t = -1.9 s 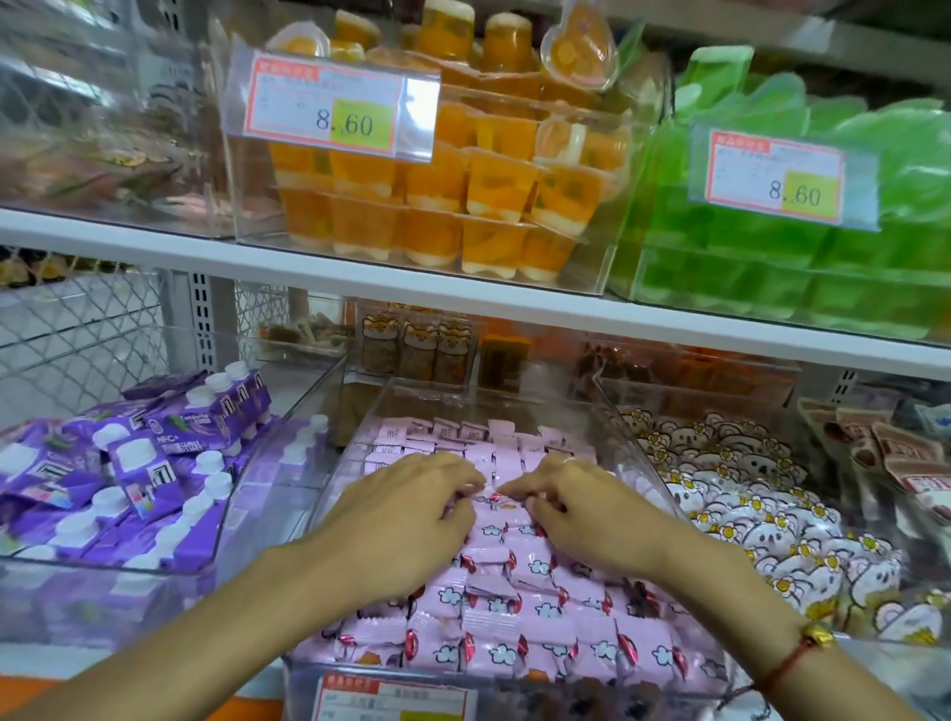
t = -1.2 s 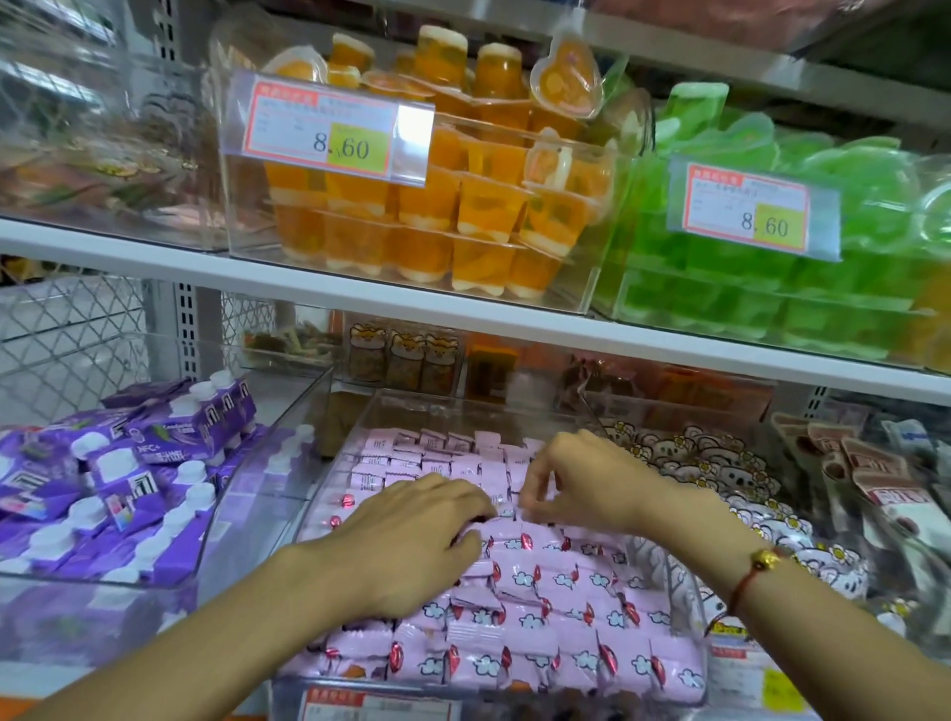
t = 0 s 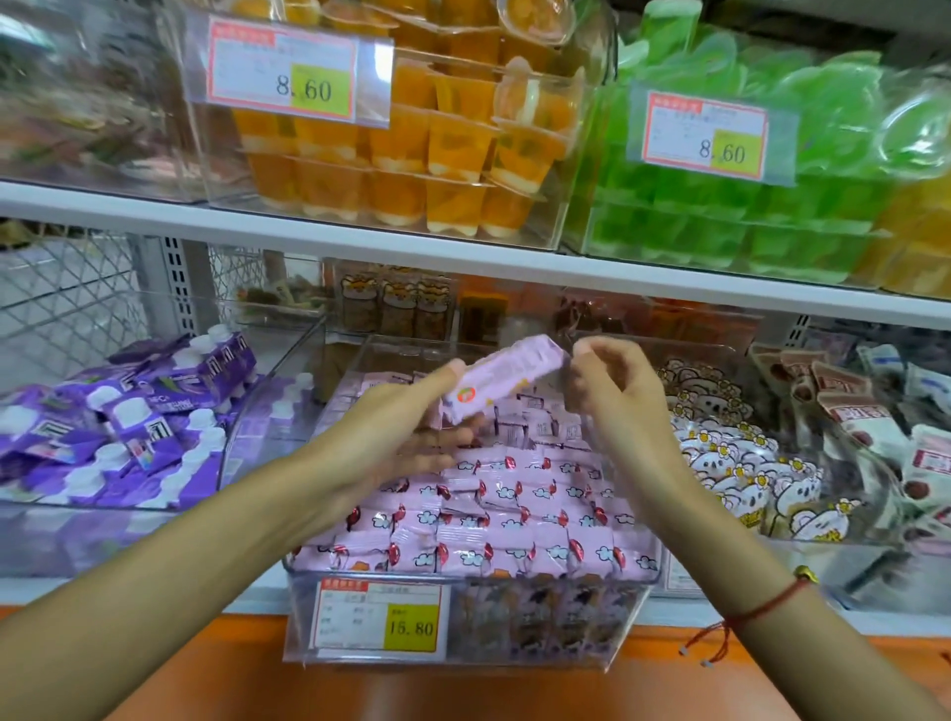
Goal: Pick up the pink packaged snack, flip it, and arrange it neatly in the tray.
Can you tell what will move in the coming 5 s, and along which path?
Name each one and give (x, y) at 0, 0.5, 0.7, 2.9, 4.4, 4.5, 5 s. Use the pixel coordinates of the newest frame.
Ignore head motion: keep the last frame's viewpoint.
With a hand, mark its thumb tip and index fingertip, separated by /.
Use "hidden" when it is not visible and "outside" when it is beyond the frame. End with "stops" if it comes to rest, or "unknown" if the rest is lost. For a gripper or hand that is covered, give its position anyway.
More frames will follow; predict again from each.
pink snack packet: (499, 378) (533, 366) (560, 382) hidden hidden hidden hidden
pink snack packet: hidden hidden hidden (550, 406) (594, 350) (595, 358) (563, 408)
left hand: (463, 365)/(478, 396) (446, 346)/(469, 399) (470, 424)/(492, 417) (522, 454)/(539, 445) (511, 396)/(524, 388) (509, 437)/(527, 417) (508, 444)/(522, 434)
right hand: (578, 346)/(570, 345) (511, 390)/(525, 348) (542, 375)/(596, 332) (559, 351)/(557, 363) (567, 365)/(596, 329) (570, 359)/(617, 332) (542, 421)/(572, 375)

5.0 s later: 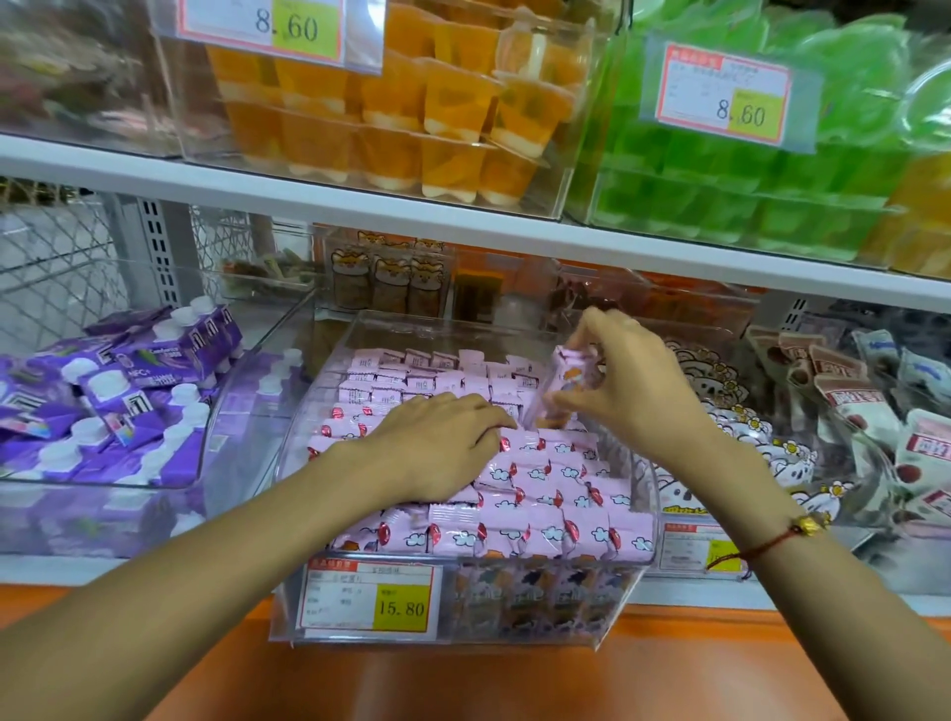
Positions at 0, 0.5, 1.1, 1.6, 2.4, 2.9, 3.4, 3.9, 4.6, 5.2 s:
pink snack packet: (560, 387) (541, 418) hidden hidden hidden hidden hidden hidden hidden hidden
pink snack packet: hidden hidden (567, 423) (570, 400) (550, 349) (611, 325) (585, 369) (572, 428) hidden hidden
left hand: (503, 423)/(517, 414) (502, 413)/(520, 398) (556, 439)/(575, 428) (558, 440)/(573, 430) (512, 345)/(517, 364) (536, 385)/(544, 375) (541, 426)/(549, 415) (538, 429)/(548, 416) (567, 416)/(570, 413) (327, 391)/(330, 349)
right hand: (539, 400)/(571, 353) (547, 399)/(530, 388) (558, 426)/(553, 407) (571, 363)/(571, 371) (621, 316)/(604, 326) (588, 349)/(611, 316) (564, 376)/(594, 339) (561, 416)/(571, 405) (615, 411)/(607, 399) (384, 421)/(378, 389)

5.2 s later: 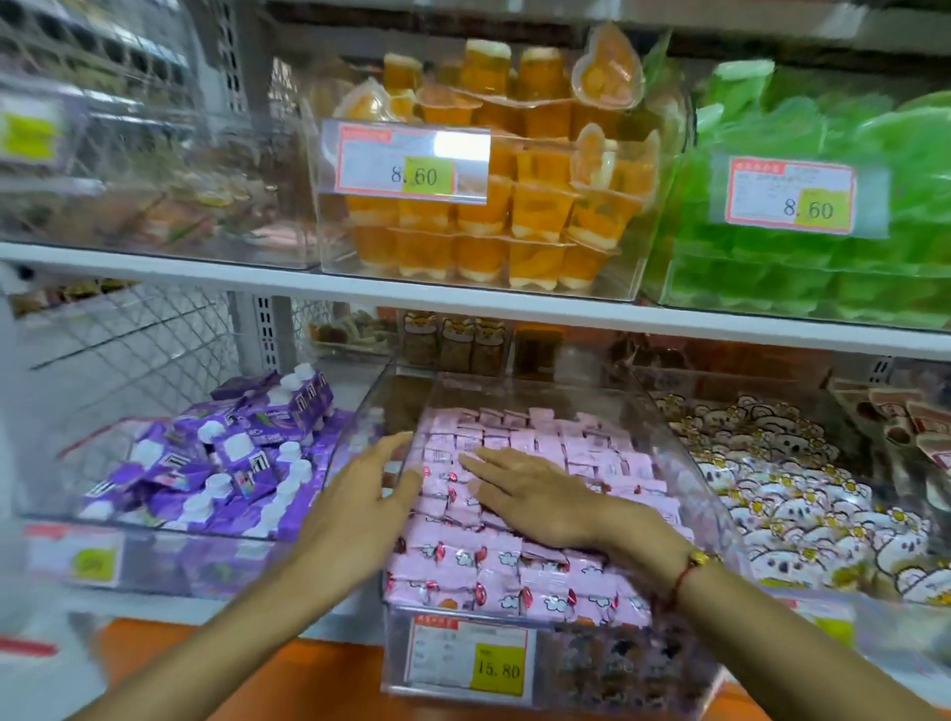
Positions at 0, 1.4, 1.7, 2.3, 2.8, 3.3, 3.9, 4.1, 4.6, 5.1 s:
pink snack packet: hidden (454, 411) (440, 429) (417, 457) (448, 428) (417, 468) stops
left hand: (422, 457)/(422, 418) (459, 489)/(450, 379) (441, 415)/(447, 394) (456, 432)/(453, 396) (419, 465)/(418, 431) stops
right hand: (467, 482)/(457, 450) (526, 367)/(499, 381) (525, 368)/(498, 395) (452, 442)/(433, 386) (474, 406)/(497, 376) (437, 445)/(433, 453) (459, 463)/(462, 447) (459, 459)/(468, 459) (463, 435)/(459, 445) (460, 428)/(461, 421)

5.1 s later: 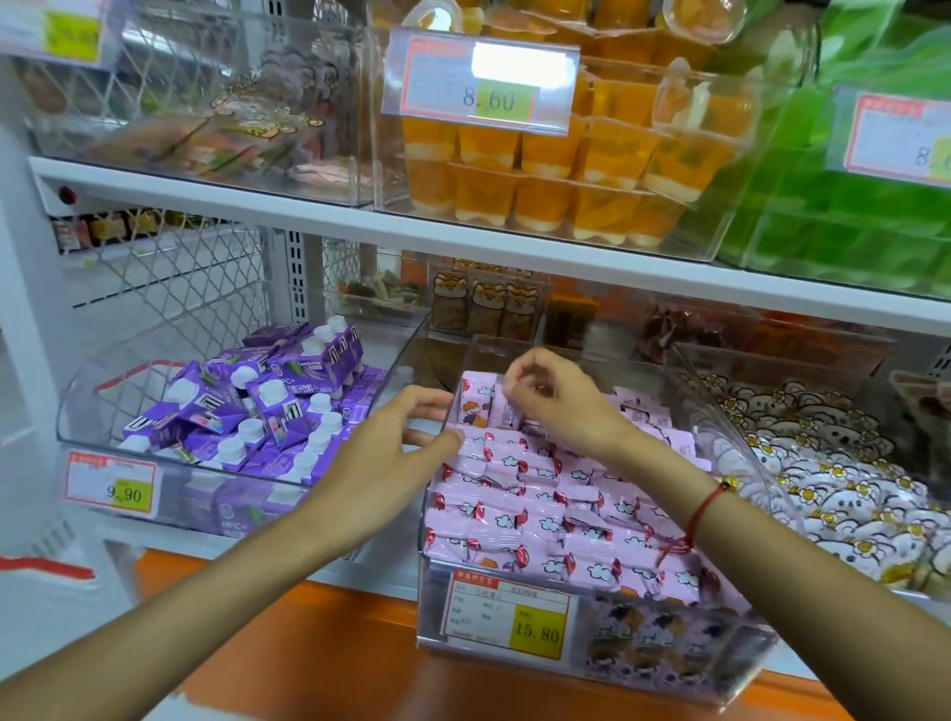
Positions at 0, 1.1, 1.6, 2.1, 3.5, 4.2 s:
pink snack packet: (505, 404) (509, 403) (504, 402) (508, 347) (493, 339) (514, 371)
left hand: (461, 424)/(462, 392) (516, 415)/(529, 385) (520, 369)/(514, 374) (474, 283)/(474, 287) (494, 335)/(504, 310) (515, 379)/(499, 350)
right hand: (501, 388)/(502, 381) (507, 422)/(521, 388) (532, 427)/(519, 423) (507, 386)/(529, 340) (531, 374)/(523, 364) (524, 419)/(516, 382)

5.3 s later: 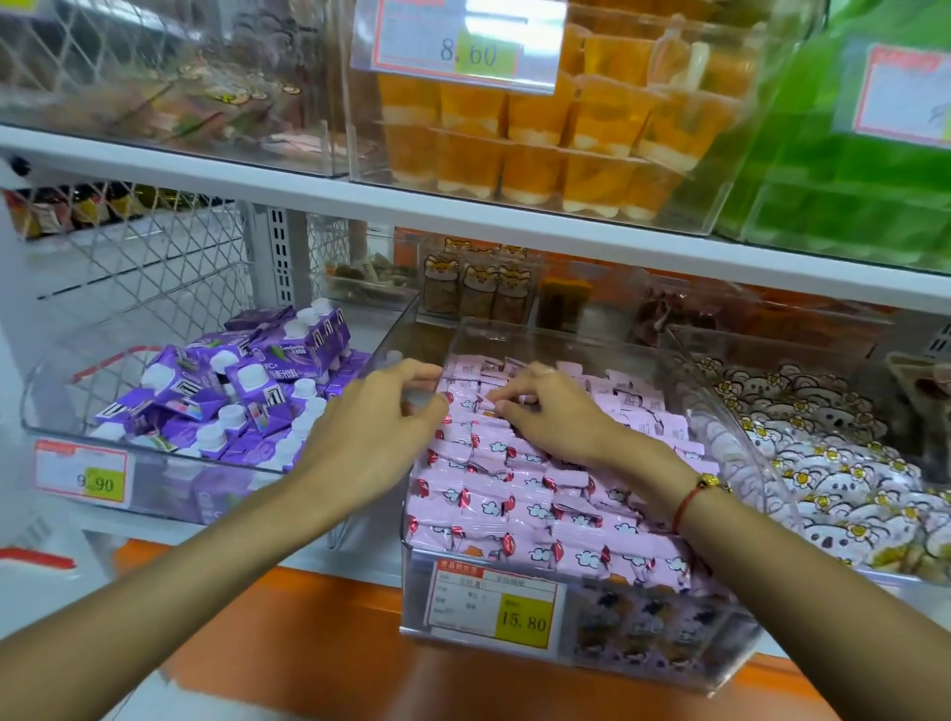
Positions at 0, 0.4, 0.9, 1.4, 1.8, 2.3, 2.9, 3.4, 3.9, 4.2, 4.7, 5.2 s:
pink snack packet: hidden hidden hidden hidden (507, 411) (504, 396) (498, 336) (537, 360) (517, 338) (526, 359) (571, 345) (555, 374)
left hand: (448, 397)/(450, 361) (420, 431)/(438, 375) (482, 369)/(519, 364) (506, 392)/(517, 385) (517, 413)/(516, 410) (510, 368)/(501, 377) (455, 265)/(459, 267) (524, 318)/(533, 289) (499, 292)/(479, 337) (534, 310)/(498, 335) (512, 346)/(519, 353) (467, 391)/(498, 384)
right hand: (494, 399)/(485, 395) (487, 414)/(473, 391) (536, 424)/(526, 393) (542, 416)/(527, 392) (533, 422)/(534, 407) (529, 426)/(531, 406) (558, 361)/(558, 329) (553, 348)/(520, 357) (533, 363)/(559, 304) (513, 386)/(520, 330) (580, 340)/(585, 329) (559, 361)/(591, 347)

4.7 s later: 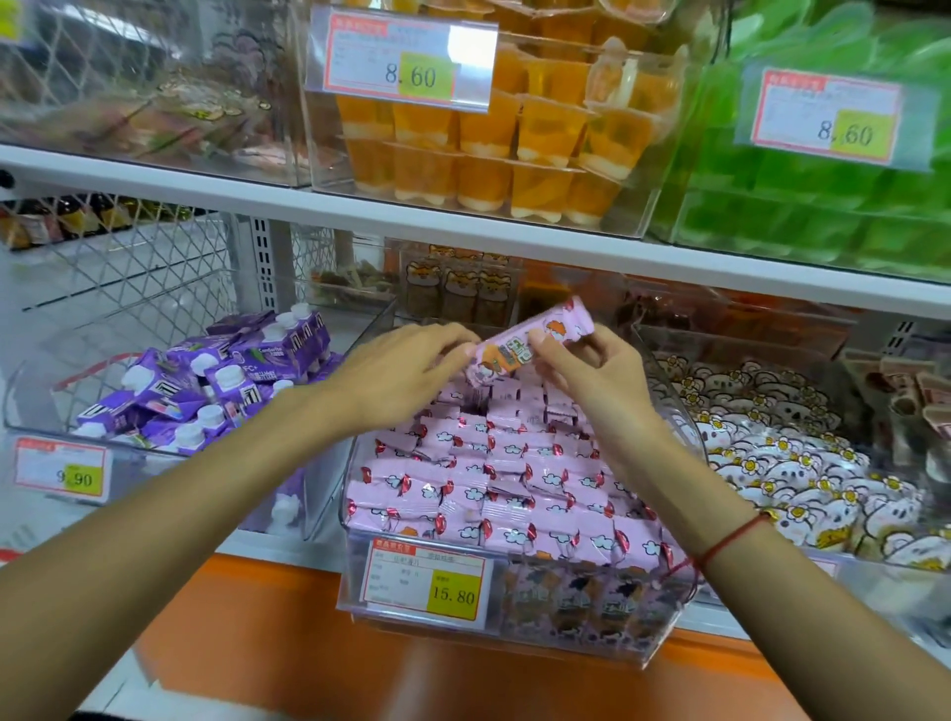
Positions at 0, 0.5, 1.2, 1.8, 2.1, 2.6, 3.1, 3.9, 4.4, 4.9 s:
pink snack packet: (529, 342) (519, 371) (492, 388) hidden hidden hidden hidden hidden hidden hidden
pink snack packet: hidden hidden hidden (510, 406) (501, 403) (517, 372) (542, 341) (513, 347) (575, 329) (534, 370)
left hand: (472, 344)/(482, 351) (434, 389)/(467, 381) (457, 380)/(494, 363) (501, 394)/(490, 407) (503, 414)/(487, 389) (505, 414)/(483, 399) (536, 385)/(537, 328) (512, 333)/(502, 332) (492, 312)/(499, 323) (459, 391)/(487, 389)
right hand: (535, 337)/(543, 327) (521, 359)/(552, 345) (525, 391)/(505, 370) (521, 399)/(514, 394) (506, 405)/(507, 404) (540, 322)/(536, 323) (595, 317)/(586, 321) (553, 344)/(564, 338) (553, 342)/(575, 323) (529, 360)/(560, 336)

